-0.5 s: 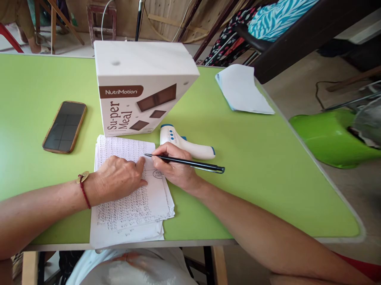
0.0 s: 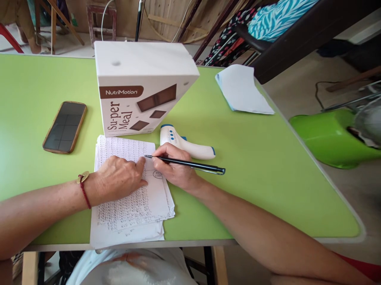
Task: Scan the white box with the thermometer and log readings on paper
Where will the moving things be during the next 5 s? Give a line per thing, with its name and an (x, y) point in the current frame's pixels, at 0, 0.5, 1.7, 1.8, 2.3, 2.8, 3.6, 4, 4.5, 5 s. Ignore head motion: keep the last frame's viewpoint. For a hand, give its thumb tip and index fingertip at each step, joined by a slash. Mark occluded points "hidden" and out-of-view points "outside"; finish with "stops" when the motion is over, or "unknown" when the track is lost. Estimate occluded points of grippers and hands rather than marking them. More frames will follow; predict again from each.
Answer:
white NutriMotion Super Meal box: (141, 87) (141, 87) (141, 87) (141, 87) (141, 87) (141, 87) (141, 87) (139, 89) (159, 86) (154, 118)
white and blue infrared thermometer: (183, 142) (183, 142) (183, 142) (183, 142) (183, 142) (183, 142) (183, 142) (176, 141) (315, 114) (196, 155)
black pen: (186, 163) (187, 163) (190, 163) (189, 163) (189, 163) (189, 163) (156, 198) (158, 202) stops
left hand: (143, 182)/(137, 163) (141, 181)/(136, 164) (141, 181)/(138, 158) (142, 181)/(139, 159) (142, 181)/(138, 159) (142, 181)/(139, 158) (121, 116)/(97, 94) (128, 123)/(104, 83) (132, 129)/(108, 99) (135, 137)/(117, 114)
right hand: (154, 158)/(156, 160) (154, 158)/(157, 160) (157, 156)/(159, 160) (157, 156)/(159, 159) (157, 156)/(159, 159) (158, 156)/(159, 160) (144, 184)/(134, 184) (182, 152)/(177, 134) (227, 148)/(233, 120) (182, 181)/(168, 167)

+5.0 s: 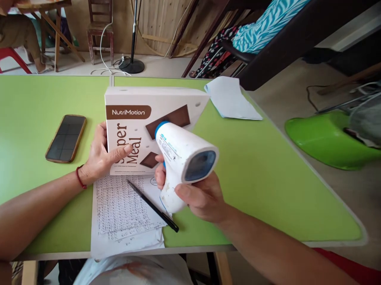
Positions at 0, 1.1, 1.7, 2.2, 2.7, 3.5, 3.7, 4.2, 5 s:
white NutriMotion Super Meal box: (149, 129) (149, 127) (151, 127) (131, 103) stops
white and blue infrared thermometer: (182, 162) (177, 161) (176, 163) (169, 147) (171, 145) (177, 149) stops
black pen: (153, 206) (153, 206) (153, 206) (153, 206) (153, 206) (171, 165) (184, 170) (180, 167) (179, 167)
left hand: (132, 147)/(115, 126) (132, 149)/(116, 126) (131, 150)/(116, 125) (119, 133)/(102, 104) (115, 132)/(93, 106) (141, 181)/(132, 174) (133, 178)/(131, 174) (140, 187)/(133, 175) (139, 188)/(133, 173)
right hand: (173, 186)/(162, 173) (167, 186)/(159, 184) (163, 193)/(155, 181) (169, 161)/(166, 146) (172, 155)/(173, 146) (162, 164)/(166, 153) (166, 157)/(155, 160) (152, 166)/(153, 167) (151, 166)/(152, 169)

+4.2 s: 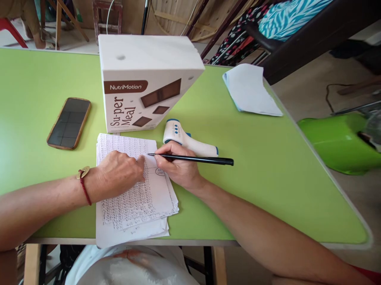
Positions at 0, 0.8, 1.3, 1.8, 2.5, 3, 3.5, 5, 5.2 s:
white NutriMotion Super Meal box: (146, 82) (146, 82) (146, 82) (146, 82) (146, 82) (146, 82) (146, 82) (142, 84) (154, 37)
white and blue infrared thermometer: (186, 140) (186, 140) (186, 140) (186, 140) (186, 140) (186, 140) (186, 140) (175, 136) (192, 118)
black pen: (191, 158) (189, 159) (189, 158) (190, 158) (191, 158) (190, 157) (192, 157) (171, 181) (171, 181)
left hand: (141, 177)/(135, 165) (140, 178)/(135, 163) (139, 178)/(135, 163) (139, 178)/(134, 163) (139, 177)/(134, 163) (138, 177)/(133, 164) (139, 177)/(134, 164) (128, 121)/(108, 86) (132, 117)/(107, 78)
right hand: (156, 156)/(158, 158) (155, 156)/(156, 159) (156, 155)/(156, 159) (157, 156)/(157, 159) (157, 155)/(158, 159) (157, 155)/(159, 158) (159, 154)/(160, 157) (180, 148)/(179, 140) (184, 136)/(192, 122)

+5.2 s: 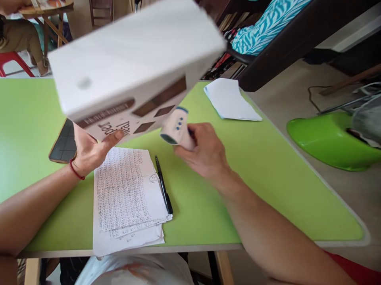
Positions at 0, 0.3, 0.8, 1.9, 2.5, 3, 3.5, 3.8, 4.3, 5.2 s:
white NutriMotion Super Meal box: (134, 79) (143, 127) (145, 128) (145, 128) (133, 107) (133, 103) stops
white and blue infrared thermometer: (178, 130) (216, 139) (173, 155) (174, 155) (174, 136) (172, 144) (178, 147) stops
black pen: (164, 185) (164, 185) (164, 185) (164, 185) (164, 185) (164, 185) (172, 180) (165, 167) (179, 165) (177, 164)
left hand: (125, 133)/(103, 104) (126, 141)/(113, 128) (131, 143)/(115, 127) (131, 145)/(115, 126) (120, 134)/(105, 108) (120, 139)/(98, 116) (138, 172)/(132, 157) (137, 168)/(131, 155) (134, 168)/(133, 168) (143, 184)/(138, 169)
right hand: (174, 145)/(180, 134) (190, 160)/(185, 146) (164, 175)/(156, 161) (165, 174)/(160, 172) (171, 155)/(169, 136) (177, 154)/(173, 144) (164, 169)/(160, 168) (163, 169)/(158, 153) (155, 162)/(153, 158) (151, 162)/(153, 164)

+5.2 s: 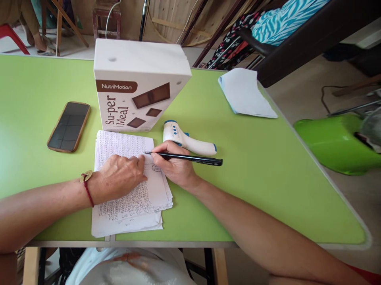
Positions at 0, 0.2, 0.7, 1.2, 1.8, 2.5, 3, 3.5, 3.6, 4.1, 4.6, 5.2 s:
white NutriMotion Super Meal box: (139, 84) (139, 84) (139, 84) (139, 84) (139, 84) (139, 84) (139, 84) (139, 84) (139, 84) (139, 84) (137, 92) (133, 106)
white and blue infrared thermometer: (185, 139) (185, 139) (185, 139) (185, 139) (185, 139) (185, 139) (185, 139) (185, 139) (185, 139) (185, 139) (174, 138) (246, 114)
black pen: (185, 158) (183, 157) (182, 158) (182, 158) (183, 157) (187, 157) (185, 157) (190, 161) (195, 167) (167, 170) (167, 164) (167, 164)
left hand: (143, 177)/(138, 161) (143, 177)/(138, 162) (143, 176)/(138, 163) (143, 176)/(137, 162) (143, 176)/(137, 162) (142, 176)/(137, 161) (143, 177)/(137, 162) (142, 176)/(137, 162) (142, 177)/(137, 161) (134, 170)/(132, 160) unknown
right hand: (153, 154)/(155, 157) (153, 154)/(154, 158) (152, 155)/(154, 158) (153, 155)/(154, 158) (154, 154)/(155, 157) (156, 152)/(157, 157) (156, 152)/(157, 157) (158, 152)/(159, 157) (161, 151)/(160, 153) (171, 154)/(157, 155) (180, 149)/(171, 136) (209, 135)/(212, 121)

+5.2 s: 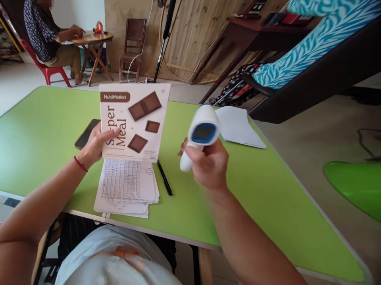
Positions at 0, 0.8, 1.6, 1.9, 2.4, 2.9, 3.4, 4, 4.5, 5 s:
white NutriMotion Super Meal box: (133, 123) (138, 136) (141, 136) (135, 121) (129, 114) (133, 114) stops
white and blue infrared thermometer: (201, 135) (156, 149) (158, 151) (179, 135) (172, 145) (176, 148) stops
black pen: (164, 177) (164, 177) (164, 177) (164, 177) (164, 177) (167, 170) (187, 166) (179, 164) stops
left hand: (121, 132)/(123, 126) (127, 144)/(123, 135) (130, 146)/(124, 135) (122, 139)/(114, 125) (118, 133)/(112, 116) unknown
right hand: (183, 146)/(187, 138) (147, 162)/(146, 161) (149, 162)/(149, 167) (162, 152)/(167, 145) (173, 154)/(174, 148) (161, 161)/(156, 155) (162, 149)/(155, 148) (148, 156)/(150, 157) stops

